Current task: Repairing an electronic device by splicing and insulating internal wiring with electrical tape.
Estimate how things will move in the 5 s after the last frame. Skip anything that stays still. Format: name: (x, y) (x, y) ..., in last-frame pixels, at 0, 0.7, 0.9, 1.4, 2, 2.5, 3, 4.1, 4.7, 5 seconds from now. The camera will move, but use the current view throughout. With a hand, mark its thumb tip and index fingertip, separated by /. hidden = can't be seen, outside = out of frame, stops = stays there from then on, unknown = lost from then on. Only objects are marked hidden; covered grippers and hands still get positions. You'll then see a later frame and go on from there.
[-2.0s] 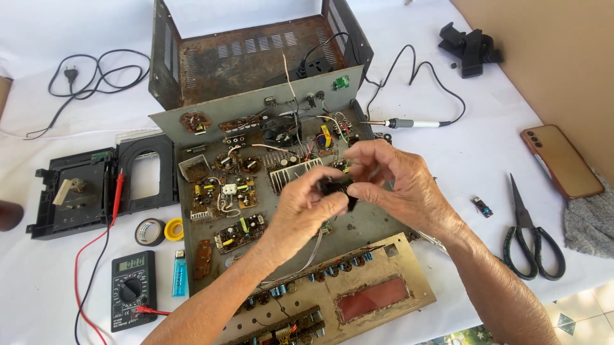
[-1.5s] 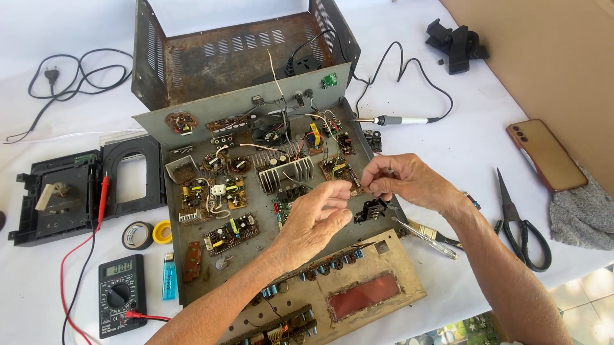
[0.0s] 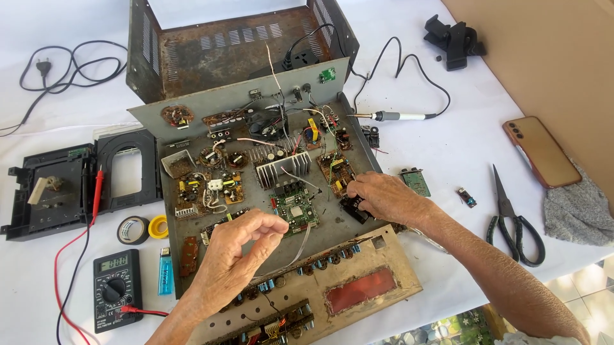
small circuit board with black jack sockets: (415, 182) (415, 182) (415, 182) (410, 174) (423, 170) (289, 220) (258, 240) (250, 252) stops
small power supply board with yellow transformer: (221, 226) (221, 226) (221, 226) (221, 226) (221, 226) (221, 226) (221, 226) (211, 232) (206, 234) (194, 243)
left hand: (277, 234)/(288, 230) (268, 247)/(280, 239) (267, 245)/(279, 237) (253, 259)/(267, 250) (251, 259)/(261, 247) (296, 223)/(295, 209) (249, 240)/(250, 233) (215, 245)/(209, 231) (217, 243)/(211, 231) (213, 243)/(206, 227)
right hand: (362, 205)/(354, 198) (374, 195)/(351, 198) (380, 197)/(349, 199) (396, 187)/(398, 172) (433, 172)/(421, 168) (305, 214)/(293, 208) (266, 233)/(262, 229) (234, 235)/(231, 215) (229, 233)/(231, 216) (227, 236)/(227, 216)

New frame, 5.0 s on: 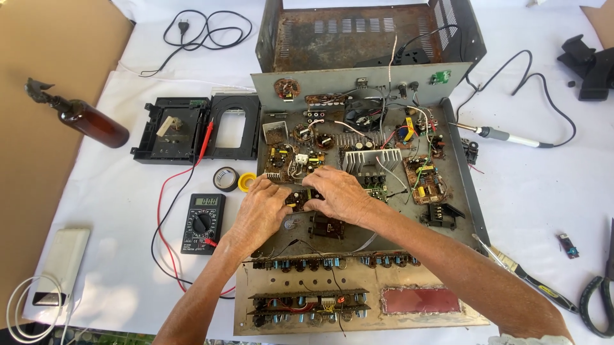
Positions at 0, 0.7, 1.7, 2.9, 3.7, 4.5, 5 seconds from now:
small power supply board with yellow transformer: (299, 199) (319, 197) stops
thin black wire: (314, 249) (305, 240) (293, 221) (298, 181) (322, 164) stops
grey ribbon cable: (366, 244) (366, 244) (366, 244) (366, 244) (366, 244) (345, 231) (340, 221)
left hand: (290, 209)/(288, 193) (289, 243)/(291, 241) (289, 233)/(290, 238) (301, 183)/(299, 180) (322, 167)/(324, 173) (322, 162)/(322, 167) (322, 161)/(322, 166)
right hand: (305, 206)/(310, 189) (306, 228)/(313, 228) (319, 190)/(306, 208) (293, 192)/(290, 190) (357, 159)/(347, 149) (379, 226)/(373, 224) (374, 229)/(376, 228)

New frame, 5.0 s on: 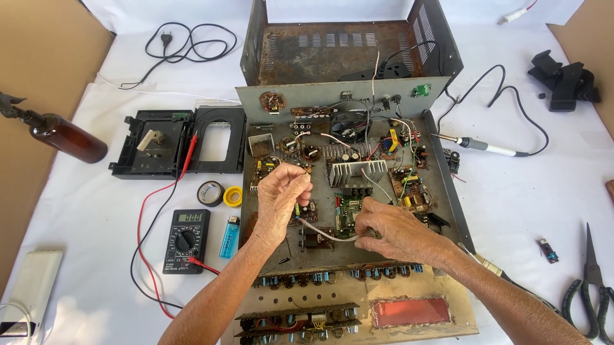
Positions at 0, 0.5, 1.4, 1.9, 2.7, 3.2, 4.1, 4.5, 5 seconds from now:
thin black wire: (308, 174) (309, 176) (314, 181) (317, 184) (322, 187) (319, 189) (327, 194) (324, 194) (317, 195)
grey ribbon cable: (328, 236) (330, 213) (322, 191) (329, 183) (329, 188) (325, 192) (334, 196) (330, 196) (321, 198)
left hand: (308, 177)/(309, 181) (310, 177)/(311, 183) (314, 181)/(316, 183) (315, 183)/(317, 188) (322, 190)/(325, 192) (317, 186)/(321, 195) (329, 198)/(328, 196) (324, 193)/(323, 198) (315, 192)/(317, 199)
right hand: (361, 244)/(364, 242) (349, 235)/(356, 238) (319, 197)/(324, 192) (335, 181)/(327, 178) (331, 187)/(325, 189) (334, 190)/(323, 189) (328, 191)/(331, 200) (326, 192)/(329, 200) (326, 196)/(325, 198)

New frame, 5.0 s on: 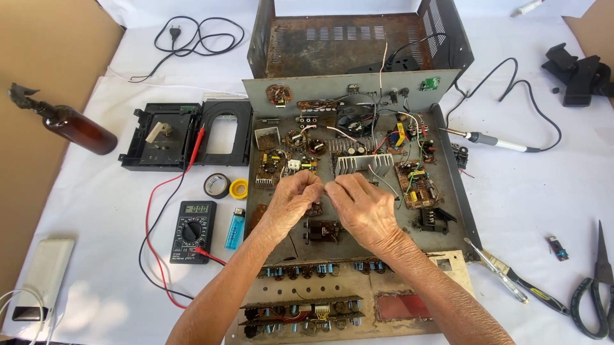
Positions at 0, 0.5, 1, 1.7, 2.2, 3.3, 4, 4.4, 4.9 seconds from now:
thin black wire: (322, 188) (323, 192) (320, 192) (325, 204) (329, 215) (322, 210) (326, 215) (324, 212) (325, 225)
grey ribbon cable: (326, 190) (328, 194) (324, 195) (330, 206) (333, 216) (338, 210) (332, 216) stops
left hand: (320, 184)/(322, 192) (319, 192)/(320, 199) (318, 191)/(319, 197) (320, 213)/(313, 212) (323, 214)/(322, 219) (320, 207)/(322, 204) (326, 214)/(329, 207) (318, 214)/(320, 214) (315, 224)/(318, 227)
right hand: (331, 188)/(330, 190) (324, 196)/(327, 196) (330, 190)/(330, 194) (332, 210)/(331, 205) (331, 216)/(337, 219) (335, 217)/(341, 205) (331, 218)/(333, 207) (333, 221)/(328, 209) (338, 222)/(326, 220)

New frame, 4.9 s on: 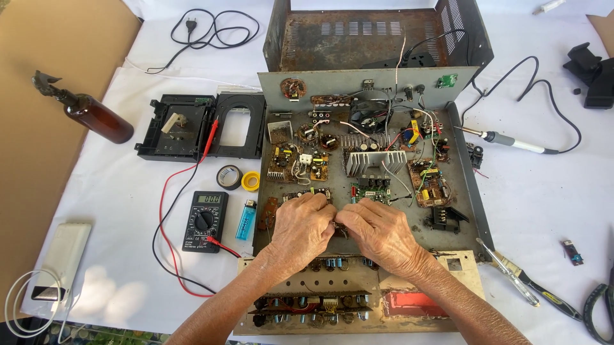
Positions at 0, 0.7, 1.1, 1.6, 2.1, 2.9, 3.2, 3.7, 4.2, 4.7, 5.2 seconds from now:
left hand: (326, 219)/(328, 221) (337, 217)/(338, 222) (334, 221)/(337, 223) (333, 216)/(330, 224) (327, 212)/(328, 219) (328, 211)/(328, 220) (331, 216)/(330, 224) (335, 209)/(333, 213) (334, 213)/(333, 203) (331, 214)/(324, 220) (336, 204)/(336, 212)
right hand: (349, 217)/(338, 214) (343, 217)/(339, 212) (342, 215)/(343, 208) (340, 219)/(341, 222) (338, 215)/(337, 219) (337, 207)/(340, 214) (338, 207)/(340, 213) (343, 208)/(344, 218) (339, 205)/(339, 215) (338, 208)/(337, 212) (335, 211)/(336, 213)

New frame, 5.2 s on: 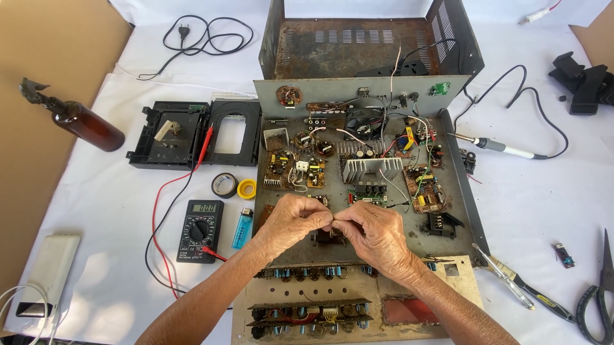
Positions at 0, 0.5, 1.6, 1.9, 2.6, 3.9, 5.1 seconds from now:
thin black wire: (331, 221) (335, 222) (334, 224) (334, 228) (332, 227) (294, 264) (294, 264)
grey ribbon cable: (335, 222) (339, 222) (338, 224) (338, 228) (336, 227) (346, 259) (346, 259)
left hand: (335, 212)/(334, 219) (332, 216)/(332, 224) (330, 220)/(327, 226) (333, 225)/(325, 229) (332, 230)/(326, 227) (247, 202)/(245, 173) (233, 200)/(238, 173)
right hand: (334, 219)/(335, 220) (338, 215)/(339, 226) (334, 219)/(339, 228) (334, 227)/(339, 232) (331, 222)/(334, 226) (376, 235)/(365, 220) (388, 251)/(372, 245)

